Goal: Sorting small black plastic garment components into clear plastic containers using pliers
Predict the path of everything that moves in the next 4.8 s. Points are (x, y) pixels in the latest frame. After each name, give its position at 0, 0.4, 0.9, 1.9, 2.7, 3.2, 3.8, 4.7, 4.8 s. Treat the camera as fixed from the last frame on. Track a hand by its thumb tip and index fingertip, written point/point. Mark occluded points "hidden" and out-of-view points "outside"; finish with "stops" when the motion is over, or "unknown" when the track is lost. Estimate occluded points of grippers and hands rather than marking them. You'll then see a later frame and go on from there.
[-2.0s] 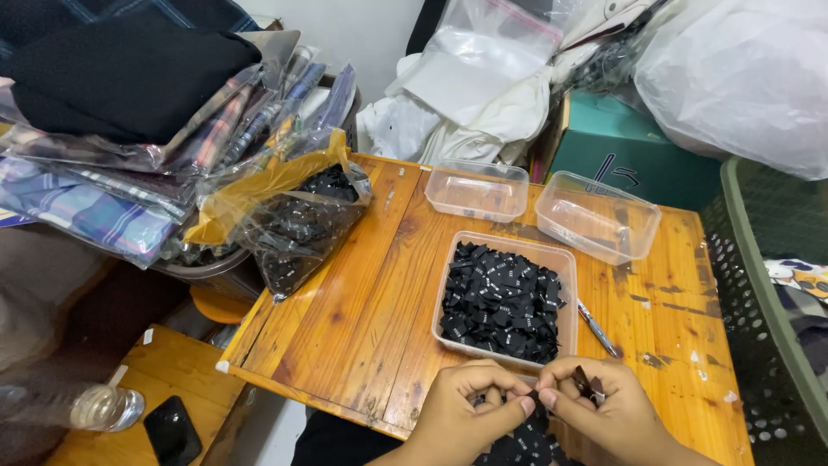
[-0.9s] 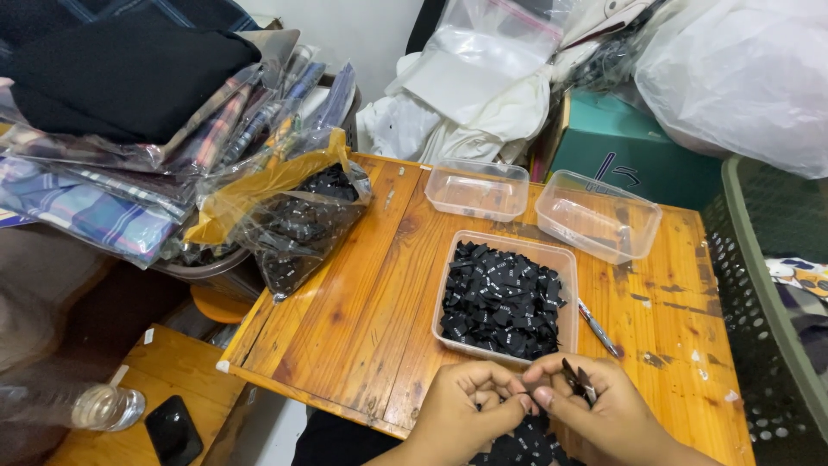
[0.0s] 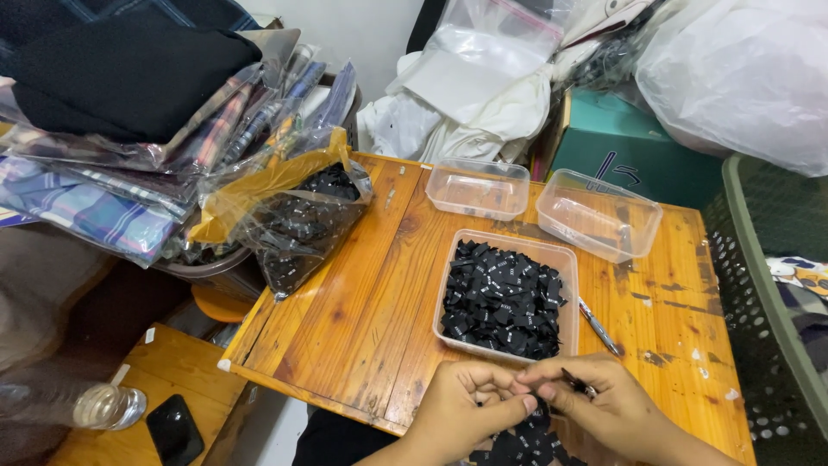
black thread snips (pliers): (578, 384) (583, 394) (578, 392) (551, 398) stops
small black garment label: (533, 393) (534, 402) (524, 386) (526, 377) stops
left hand: (534, 399)/(530, 402) (533, 403)/(523, 405) (532, 391)/(542, 386) (527, 384)/(532, 402) stops
right hand: (540, 392)/(520, 380) (538, 391)/(539, 400) (543, 386)/(538, 392) (544, 375)/(539, 415) (545, 374)/(531, 414) (545, 376)/(529, 412) (541, 376)/(527, 412) (541, 379)/(529, 415) (541, 379)/(531, 417)

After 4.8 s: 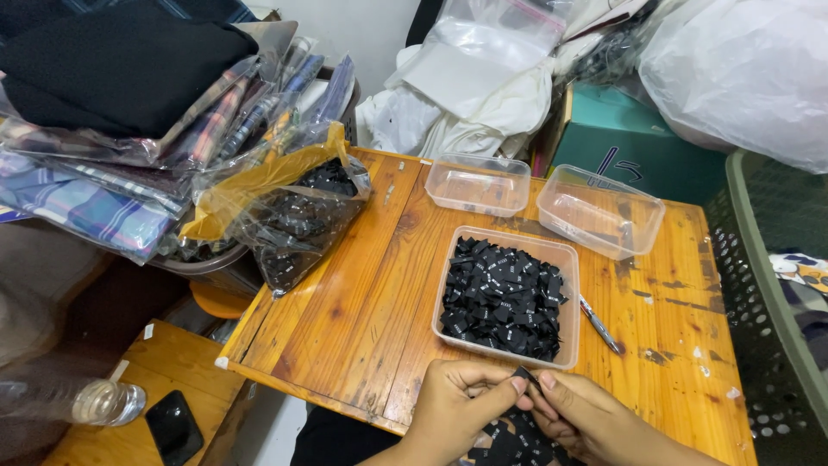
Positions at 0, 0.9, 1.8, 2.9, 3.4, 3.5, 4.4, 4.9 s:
black thread snips (pliers): (545, 393) (545, 392) (582, 366) (581, 365) (579, 361) (579, 361) (571, 363) (574, 380)
small black garment label: (521, 373) (523, 373) (536, 385) (536, 381) (533, 377) (533, 377) (531, 373) (530, 385)
left hand: (523, 378)/(531, 394) (524, 380)/(532, 393) (528, 389)/(534, 391) (526, 386)/(528, 377) (519, 373)/(522, 379) (516, 373)/(519, 378) (516, 375)/(518, 376) (528, 392)/(524, 393)
right hand: (540, 376)/(530, 415) (538, 375)/(528, 413) (545, 376)/(545, 385) (547, 368)/(547, 384) (548, 365)/(546, 377) (548, 363)/(547, 378) (547, 369)/(545, 377) (534, 388)/(536, 395)

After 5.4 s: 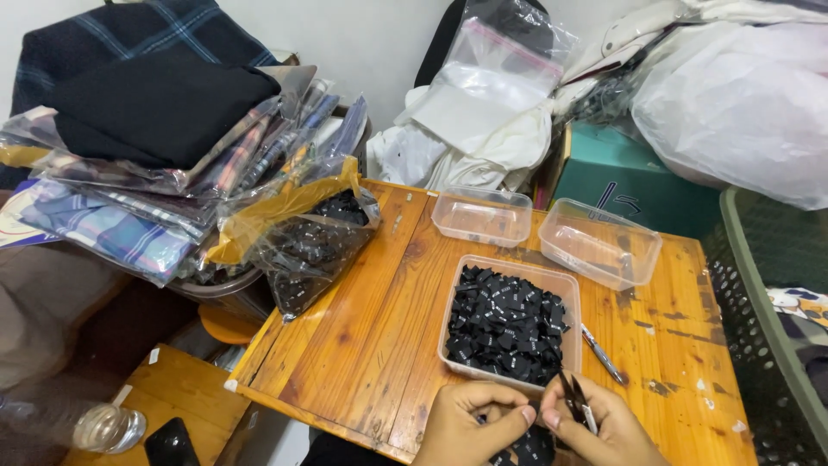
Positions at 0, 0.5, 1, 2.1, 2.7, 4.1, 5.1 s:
black thread snips (pliers): (577, 403) (580, 401) (581, 394) (549, 424) (547, 422) (585, 391) hidden
left hand: (533, 412)/(530, 410) (537, 420)/(538, 425) (536, 416)/(542, 419) (529, 409)/(533, 418) (530, 410)/(532, 418) (489, 397)/(517, 399) (466, 382)/(533, 358)
right hand: (543, 411)/(546, 417) (538, 404)/(541, 415) (546, 403)/(540, 407) (540, 403)/(559, 450) (542, 403)/(563, 450) (557, 394)/(555, 407) (519, 437)/(515, 419)

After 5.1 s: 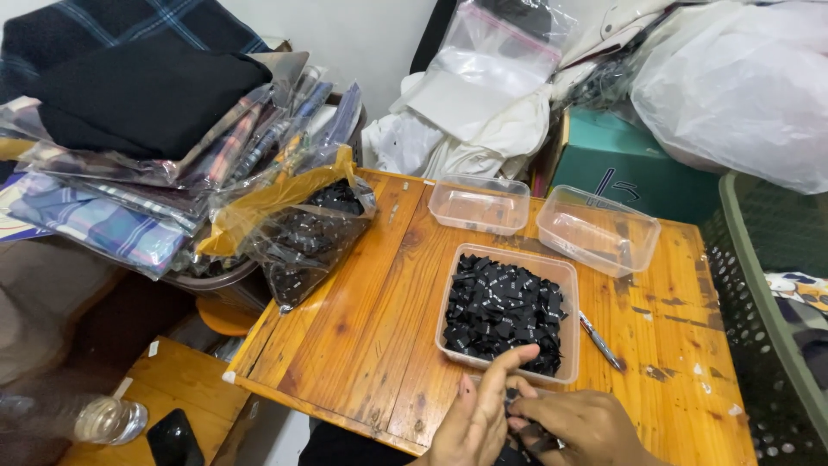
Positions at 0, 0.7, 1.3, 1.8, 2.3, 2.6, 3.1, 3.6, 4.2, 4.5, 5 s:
black thread snips (pliers): hidden (580, 396) (574, 393) (570, 398) (581, 391) (583, 388) (581, 382) (565, 391) (543, 398) stops
small black garment label: hidden (528, 384) (529, 386) (527, 390) (536, 403) (538, 405) (537, 394) (526, 383) stops
left hand: (465, 372)/(532, 347) (534, 399)/(528, 375) (522, 385)/(519, 377) (524, 389)/(519, 384) (537, 409)/(526, 359) (546, 418)/(533, 370) (535, 400)/(536, 384) (522, 388)/(523, 386) (520, 390)/(516, 391) stops
right hand: (518, 425)/(514, 408) (542, 399)/(544, 404) (543, 390)/(536, 400) (533, 407)/(539, 413) (541, 393)/(539, 402) (545, 392)/(543, 400) (542, 388)/(538, 394) (561, 366)/(538, 408) (540, 386)/(551, 429) stops

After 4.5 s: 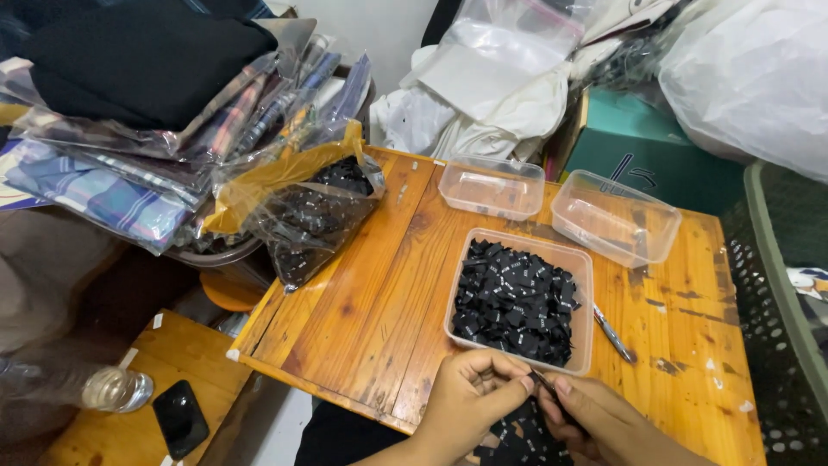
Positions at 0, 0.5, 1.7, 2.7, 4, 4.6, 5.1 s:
small black garment label: (533, 377) (533, 377) (527, 361) (532, 370) stops
left hand: (530, 381)/(526, 381) (532, 380)/(529, 385) (520, 362)/(518, 359) (528, 376)/(529, 374) stops

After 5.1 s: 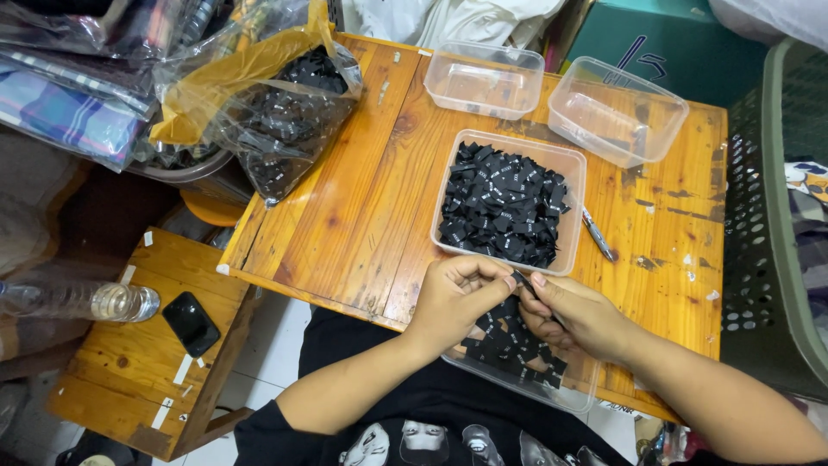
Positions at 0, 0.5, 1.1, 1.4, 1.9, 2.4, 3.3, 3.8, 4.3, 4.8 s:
black thread snips (pliers): (533, 291) (533, 292) (534, 291) (531, 290) (570, 273) (573, 270) (596, 251) (585, 262) (588, 264) (581, 287)
small black garment label: (515, 274) (515, 275) (515, 274) (515, 275) (519, 281) (528, 289) (530, 291) (527, 287) (531, 282) hidden
left hand: (511, 281)/(517, 276) (511, 282)/(517, 275) (512, 282)/(518, 274) (512, 283)/(517, 275) (512, 283)/(514, 275) (518, 290)/(522, 284) (522, 290)/(528, 284) (502, 264)/(527, 284) (518, 285)/(517, 279) (443, 228)/(454, 242)
right hand: (532, 271)/(545, 316) (532, 271)/(546, 315) (532, 270)/(544, 315) (531, 272)/(545, 316) (545, 280)/(536, 284) (541, 278)/(530, 266) (573, 252)/(554, 284) (544, 277)/(537, 270) (551, 276)/(547, 271) (543, 277)/(538, 280)

